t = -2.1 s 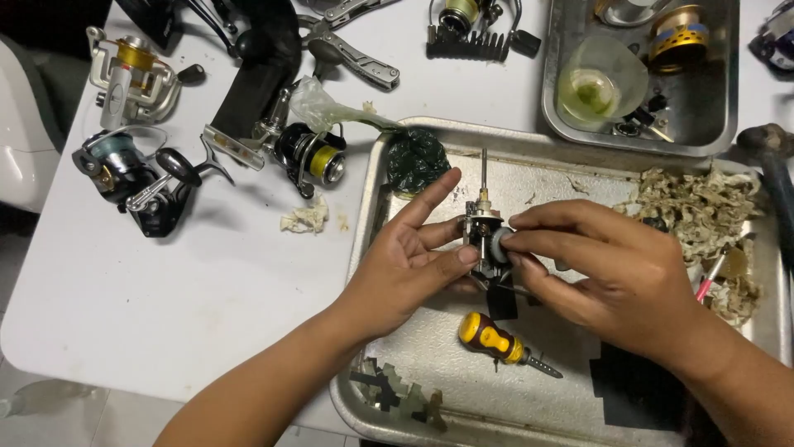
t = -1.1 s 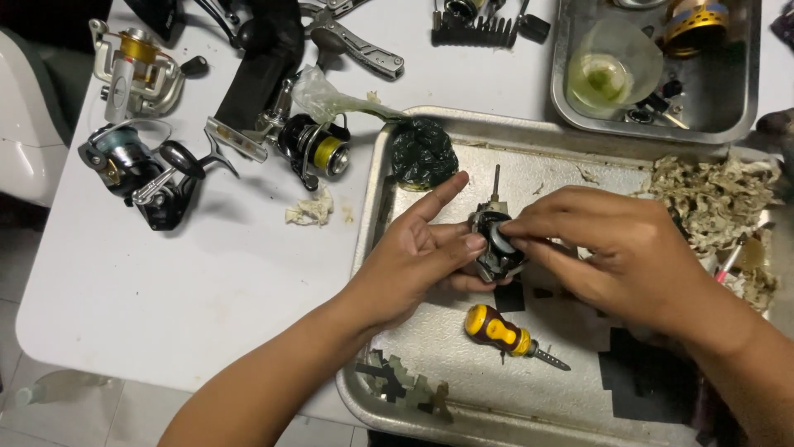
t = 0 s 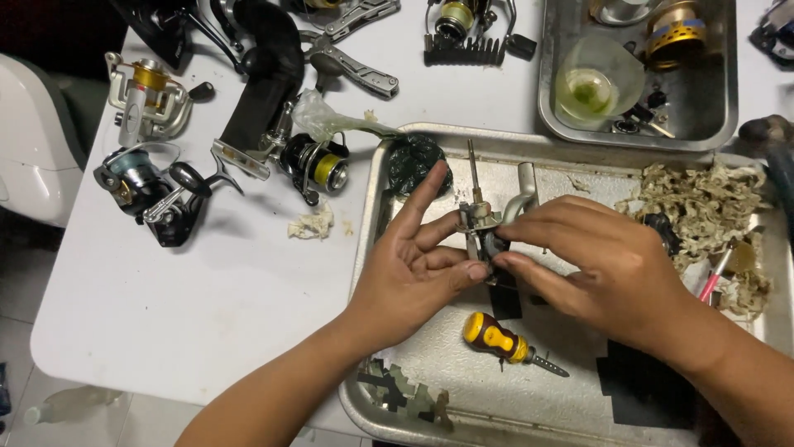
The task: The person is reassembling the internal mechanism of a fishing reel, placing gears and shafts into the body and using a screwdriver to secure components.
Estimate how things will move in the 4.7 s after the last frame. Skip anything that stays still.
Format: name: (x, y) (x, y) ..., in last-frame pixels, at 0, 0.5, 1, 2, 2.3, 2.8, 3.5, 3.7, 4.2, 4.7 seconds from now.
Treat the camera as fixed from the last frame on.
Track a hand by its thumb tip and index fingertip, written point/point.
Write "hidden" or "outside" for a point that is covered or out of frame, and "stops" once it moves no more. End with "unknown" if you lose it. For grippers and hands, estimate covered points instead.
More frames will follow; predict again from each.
left hand: (483, 276)/(435, 165) (482, 275)/(433, 164) (481, 270)/(436, 165) (489, 284)/(440, 175) (489, 285)/(442, 180) (490, 291)/(445, 187) (489, 290)/(444, 193) (483, 284)/(432, 184) (490, 291)/(441, 194) (484, 286)/(434, 191)
right hand: (498, 267)/(499, 236) (496, 258)/(496, 235) (492, 255)/(499, 233) (497, 260)/(505, 227) (496, 261)/(508, 228) (495, 264)/(513, 232) stops

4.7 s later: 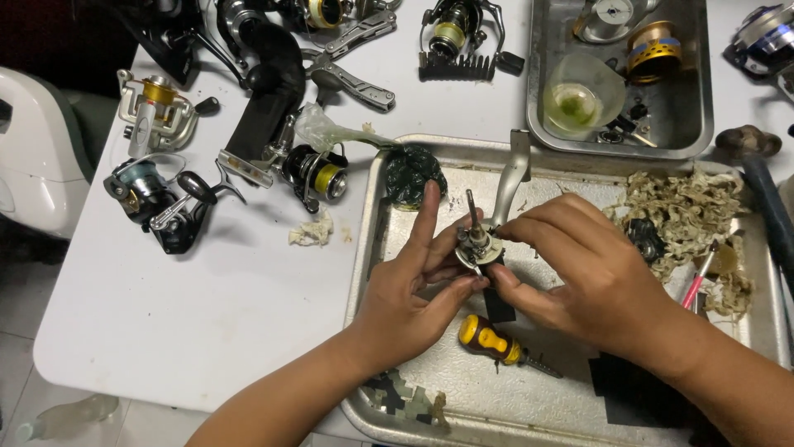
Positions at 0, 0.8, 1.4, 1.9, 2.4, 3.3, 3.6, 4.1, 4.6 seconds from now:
left hand: (475, 285)/(426, 194) (479, 291)/(423, 201) (479, 288)/(421, 199) (475, 284)/(421, 201) (476, 285)/(422, 198) (473, 278)/(416, 178) (478, 278)/(430, 173) (483, 284)/(479, 223) (484, 280)/(474, 214)
right hand: (489, 266)/(503, 232) (490, 264)/(506, 235) (488, 267)/(510, 236) (488, 269)/(503, 235) (489, 264)/(509, 234) (487, 262)/(500, 232) (487, 267)/(498, 226) (502, 252)/(508, 230) (502, 250)/(506, 237)

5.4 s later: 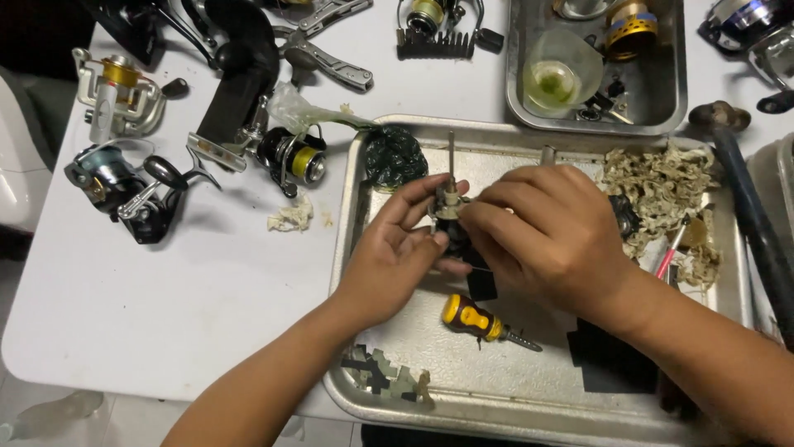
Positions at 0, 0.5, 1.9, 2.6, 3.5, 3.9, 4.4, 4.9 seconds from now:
fishing reel body with shaft and silver foot: (450, 219) (407, 203) (419, 281) (418, 285) (431, 304) (371, 236) (378, 214) (386, 220)
round grey drive gear: hidden (408, 203) hidden (406, 287) hidden hidden (375, 214) (385, 220)
long thin screwdriver with red and clear handle: (528, 277) (528, 277) (556, 280) (568, 292) (548, 298) (610, 228) (534, 250) (530, 262)
left hand: (449, 238)/(449, 180) (389, 193)/(403, 155) (460, 303)/(462, 266) (462, 304)/(458, 278) (469, 315)/(451, 296) (411, 239)/(414, 210) (361, 167)/(401, 144) (369, 173)/(413, 154)
right hand: (464, 211)/(470, 214) (558, 236)/(548, 221) (639, 306)/(581, 272) (626, 384)/(581, 280) (584, 309)/(557, 291) (600, 265)/(637, 173) (547, 286)/(550, 208) (669, 217)/(653, 218)

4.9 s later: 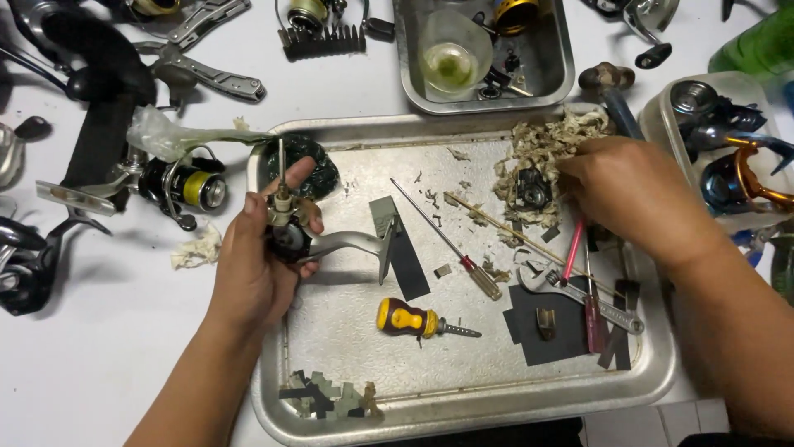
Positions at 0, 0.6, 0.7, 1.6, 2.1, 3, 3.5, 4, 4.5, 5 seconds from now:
fishing reel body with shaft and silver foot: (288, 237) (288, 236) (287, 235) (307, 235) (454, 176) (681, 106) (634, 106) (583, 121) (440, 211) (340, 218)
round grey drive gear: (287, 237) (288, 234) (288, 234) (306, 235) (429, 193) (679, 109) (632, 110) (586, 124) (444, 210) (339, 215)
left hand: (249, 193)/(310, 162) (243, 188)/(304, 163) (244, 189)/(303, 163) (266, 207)/(303, 155) (448, 135)/(428, 78) (489, 185)/(497, 193) (507, 188)/(518, 183) (487, 176)/(522, 135) (381, 167)/(429, 141) (309, 188)/(351, 150)
right hand: (576, 182)/(564, 185) (588, 162)/(566, 143) (594, 157)/(563, 121) (574, 134)/(577, 126) (615, 100)/(596, 53) outside outside/(743, 93) (747, 42)/(748, 16) (484, 98)/(465, 64) (436, 95)/(436, 44)

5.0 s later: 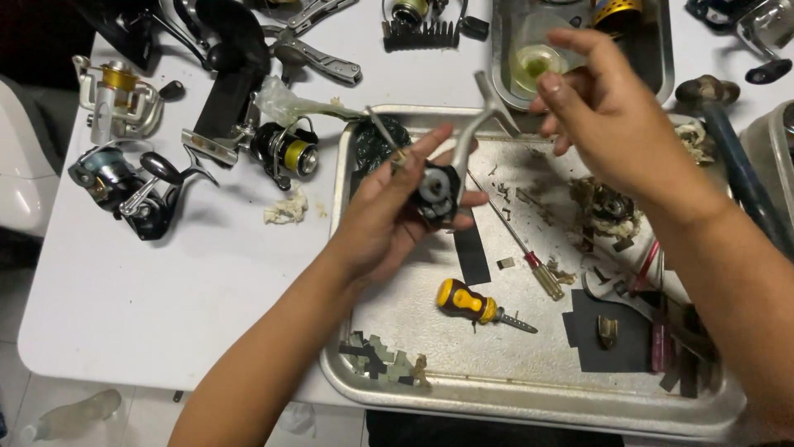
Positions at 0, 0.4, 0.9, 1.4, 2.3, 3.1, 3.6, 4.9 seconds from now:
fishing reel body with shaft and silver foot: (435, 190) (368, 166) (387, 167) (450, 161) (459, 176) (461, 177) (454, 175) (448, 181)
round grey drive gear: (434, 187) (365, 161) (384, 163) (447, 155) (460, 171) (461, 174) (453, 171) (450, 177)
reel side cover, silver outside and black inside: (612, 204) (612, 204) (612, 204) (612, 204) (612, 204) (612, 204) (626, 184) (584, 152)
left hand: (418, 156)/(451, 131) (330, 138)/(366, 115) (355, 139)/(382, 113) (419, 126)/(450, 111) (430, 149)/(463, 118) (445, 167)/(455, 123) (435, 163)/(449, 124) (396, 141)/(460, 125)
right hand: (544, 85)/(549, 39) (632, 101)/(634, 112) (644, 182)/(630, 163) (619, 131)/(604, 116) (493, 174)/(490, 152) (626, 167)/(612, 159) (621, 190)/(607, 175) (610, 163)/(591, 139)

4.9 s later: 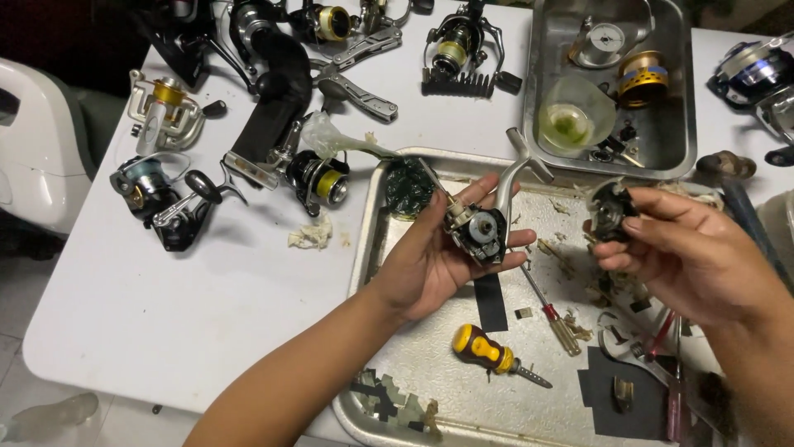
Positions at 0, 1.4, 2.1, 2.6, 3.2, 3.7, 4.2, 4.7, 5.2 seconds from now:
reel side cover, silver outside and black inside: (609, 214) (620, 267) (577, 258) (564, 251) (564, 245) (599, 234) (588, 221) (580, 227) (578, 212)
left hand: (439, 191)/(495, 178) (447, 192)/(490, 176) (453, 206)/(500, 177) (464, 212)/(509, 181) (463, 211)/(506, 178) (464, 197)/(485, 164) (457, 193)/(490, 168) (446, 192)/(501, 176) (454, 197)/(489, 167)
right hand: (635, 228)/(617, 202) (602, 304)/(652, 235) (566, 296)/(593, 234) (553, 283)/(580, 230) (554, 277)/(578, 230) (638, 234)/(602, 201) (626, 206)/(571, 192) (615, 230)/(563, 191) (597, 232)/(585, 176)

